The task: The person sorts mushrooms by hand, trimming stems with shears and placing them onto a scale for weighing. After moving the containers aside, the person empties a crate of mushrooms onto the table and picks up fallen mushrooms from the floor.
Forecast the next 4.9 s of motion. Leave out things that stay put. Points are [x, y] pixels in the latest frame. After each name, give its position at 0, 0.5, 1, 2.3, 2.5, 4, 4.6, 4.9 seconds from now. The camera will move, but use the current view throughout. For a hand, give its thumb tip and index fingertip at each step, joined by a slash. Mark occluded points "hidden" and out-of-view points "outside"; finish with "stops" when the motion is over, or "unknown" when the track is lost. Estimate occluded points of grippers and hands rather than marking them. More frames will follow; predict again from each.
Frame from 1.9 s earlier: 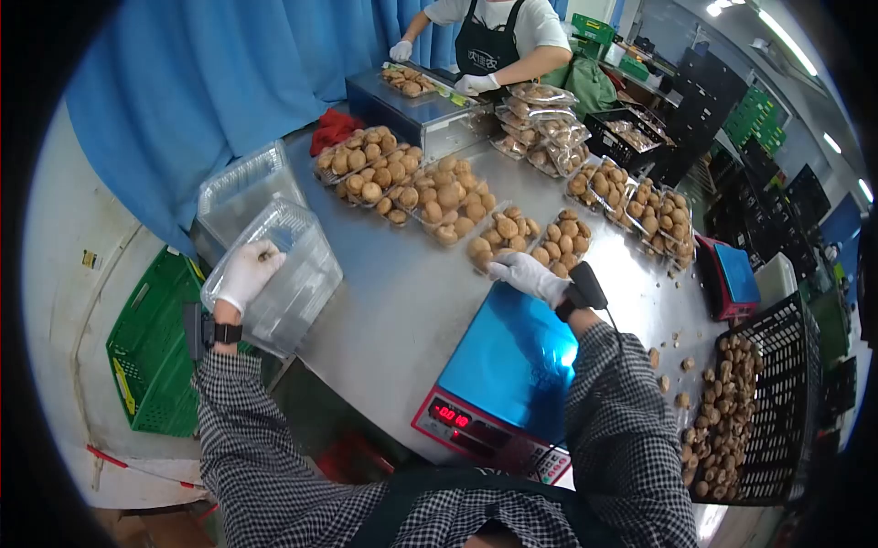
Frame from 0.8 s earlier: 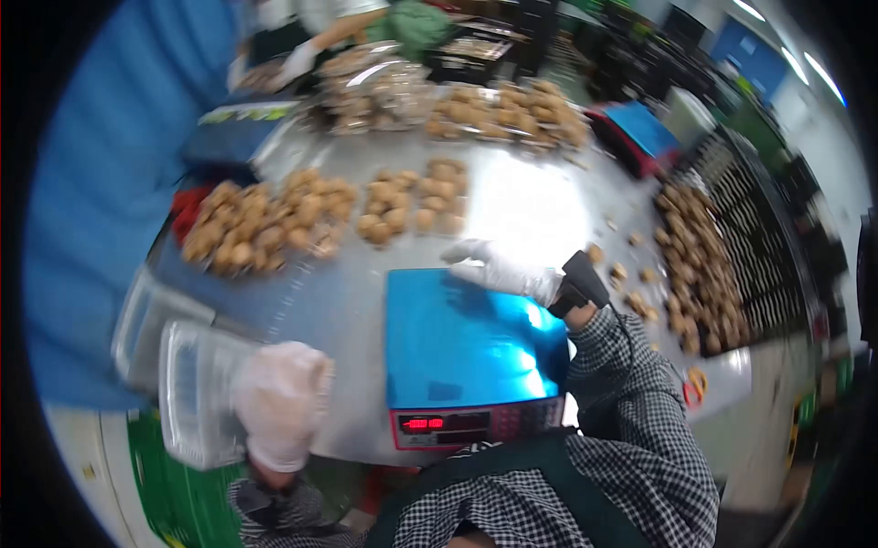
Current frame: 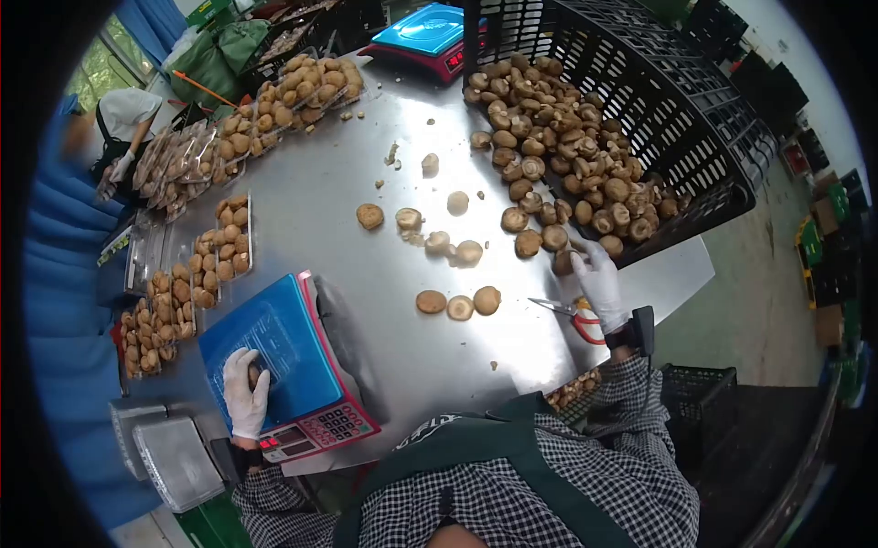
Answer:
red and yellow shears: [579, 315] [579, 315] [579, 315] [579, 315] [579, 315] [579, 315] [581, 311] [567, 332]
handful of brown mushrooms: hidden hidden [523, 149] [457, 165] [447, 203] [399, 401] [391, 378] [384, 386]
left hand: [263, 374]/[253, 355] [427, 235]/[427, 207] [516, 145]/[499, 130] [440, 135]/[467, 142] [437, 180]/[451, 172] [385, 368]/[419, 370] [372, 353]/[400, 346] [366, 361]/[394, 354]
right hand: [570, 256]/[574, 242] [549, 238]/[550, 228] [540, 136]/[547, 128] [466, 178]/[450, 140] [462, 231]/[434, 178] [404, 378]/[391, 362] [596, 323]/[597, 298] [570, 348]/[576, 322]

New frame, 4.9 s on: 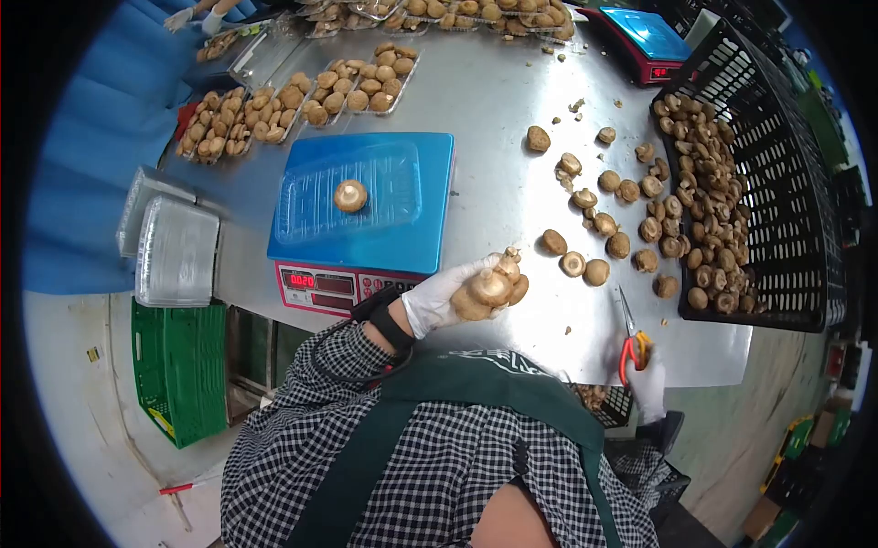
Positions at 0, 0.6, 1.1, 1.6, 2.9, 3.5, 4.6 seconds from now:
red and yellow shears: [634, 342] [550, 335] [548, 343] [550, 349] [585, 320] hidden hidden
handful of brown mushrooms: [490, 288] [490, 311] [488, 316] [485, 316] [486, 305] [348, 217] [365, 183]
dark brown mushroom: hidden hidden hidden hidden hidden [428, 204] [396, 158]
left hand: [493, 253]/[516, 264] [501, 282]/[520, 285] [498, 287]/[516, 295] [501, 288]/[514, 292] [488, 280]/[503, 282] [359, 227]/[348, 188] [341, 191]/[344, 158]
right hand: [626, 358]/[642, 340] [537, 365]/[559, 327] [533, 370]/[557, 344] [538, 368]/[558, 357] [589, 333]/[606, 316] [435, 218]/[438, 192] [417, 173]/[411, 142]

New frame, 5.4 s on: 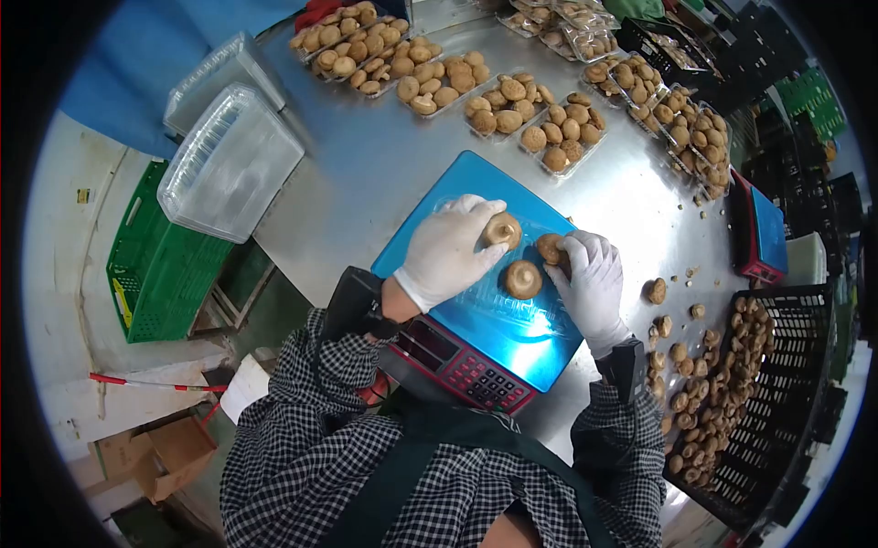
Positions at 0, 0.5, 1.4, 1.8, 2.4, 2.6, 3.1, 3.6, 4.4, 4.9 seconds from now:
brown mushroom: hidden hidden [455, 257] [483, 234] stops
handful of brown mushrooms: [512, 253] [533, 262] [534, 269] stops
dark brown mushroom: [551, 248] [581, 267] [584, 270] [584, 270] [587, 272] [586, 271] [634, 459] [645, 439] [661, 409] [621, 501]
left hand: [495, 246]/[502, 206] [506, 246]/[511, 217] [461, 278]/[469, 239] [478, 261]/[483, 219] [587, 292]/[596, 256] [589, 292]/[597, 265] [628, 473]/[652, 455] [657, 373]/[674, 366] [678, 406]/[671, 408] [679, 379]/[689, 363]
right hand: [549, 272]/[557, 241] [573, 287]/[587, 254] [576, 299]/[603, 261] unknown

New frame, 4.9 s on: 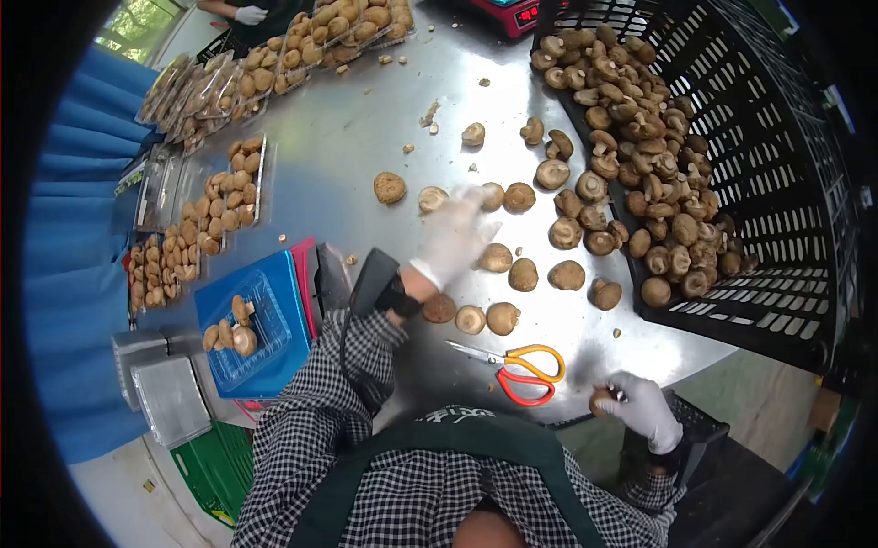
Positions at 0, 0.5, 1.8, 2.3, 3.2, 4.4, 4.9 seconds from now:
pair of brown mushrooms: [505, 197] [477, 203] [500, 199] [490, 201] [437, 353] [224, 362] [229, 363]
large brown mushrooms: hidden [557, 173] [558, 144] [553, 159] [500, 285] [251, 328] [241, 341]
left hand: [499, 231]/[498, 200] [479, 207]/[480, 197] [497, 187]/[491, 202] [498, 216]/[490, 182] [450, 401]/[480, 329] [237, 366]/[208, 349] [239, 369]/[217, 354]
right hand: [601, 407]/[601, 388] [535, 224]/[541, 187] [549, 153]/[563, 131] [558, 163]/[552, 155] [500, 321]/[513, 227] [266, 340]/[240, 311] [260, 349]/[228, 323]

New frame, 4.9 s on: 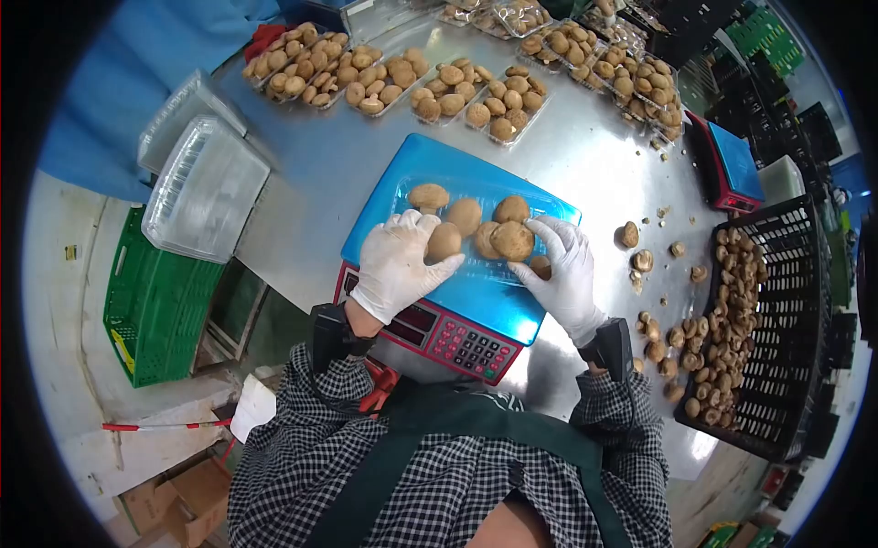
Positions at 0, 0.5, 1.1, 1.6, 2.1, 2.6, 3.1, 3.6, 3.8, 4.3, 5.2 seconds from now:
pair of brown mushrooms: [442, 242] [447, 247] [425, 231] [429, 236] [430, 238] [433, 246] [441, 253] hidden hidden hidden [429, 245]
large brown mushrooms: [517, 245] [499, 252] [460, 256] [467, 249] [464, 248] [473, 254] [473, 259] [470, 246] [470, 247] [470, 252] [471, 241]
left hand: [452, 259]/[435, 220] [458, 265]/[445, 224] [430, 247]/[425, 211] [435, 253]/[426, 212] [436, 247]/[444, 207] [462, 264]/[454, 210] [468, 278]/[459, 237] [464, 266]/[467, 226] [463, 266]/[467, 226] [466, 271]/[468, 233] [436, 256]/[433, 227]
right hand: [516, 266]/[530, 221] [500, 276]/[513, 233] [466, 282]/[477, 234] [474, 274]/[489, 233] [471, 270]/[486, 237] [488, 279]/[504, 230] [496, 280]/[493, 222] [509, 269]/[514, 228] [499, 267]/[508, 228] [486, 253]/[489, 237] [478, 261]/[490, 228]

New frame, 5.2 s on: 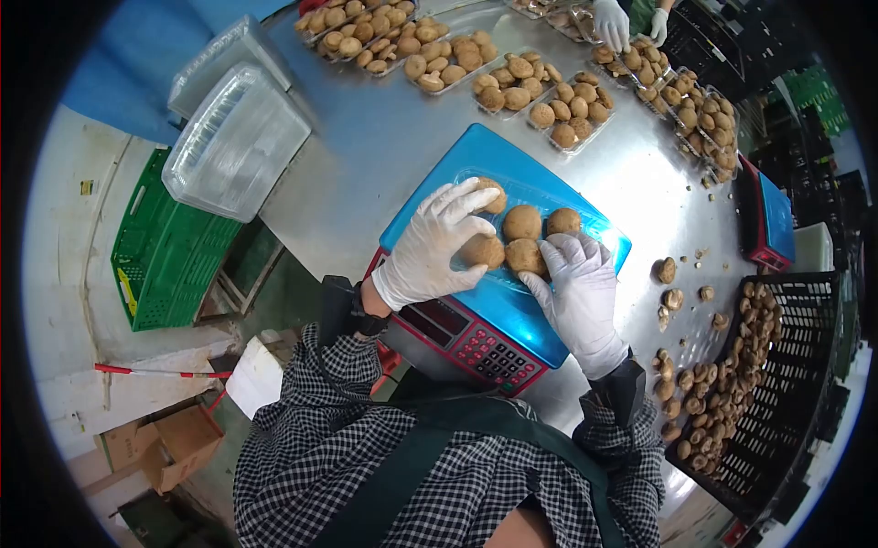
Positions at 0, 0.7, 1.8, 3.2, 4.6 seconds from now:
left hand: [485, 264]/[489, 233] [482, 239]/[488, 212] [513, 212]/[526, 195] [667, 343]/[691, 332] [710, 408]/[737, 385]
right hand: [528, 278]/[546, 246] [551, 277]/[566, 246] [539, 273]/[553, 247] [692, 413]/[705, 412] [721, 399]/[707, 388]

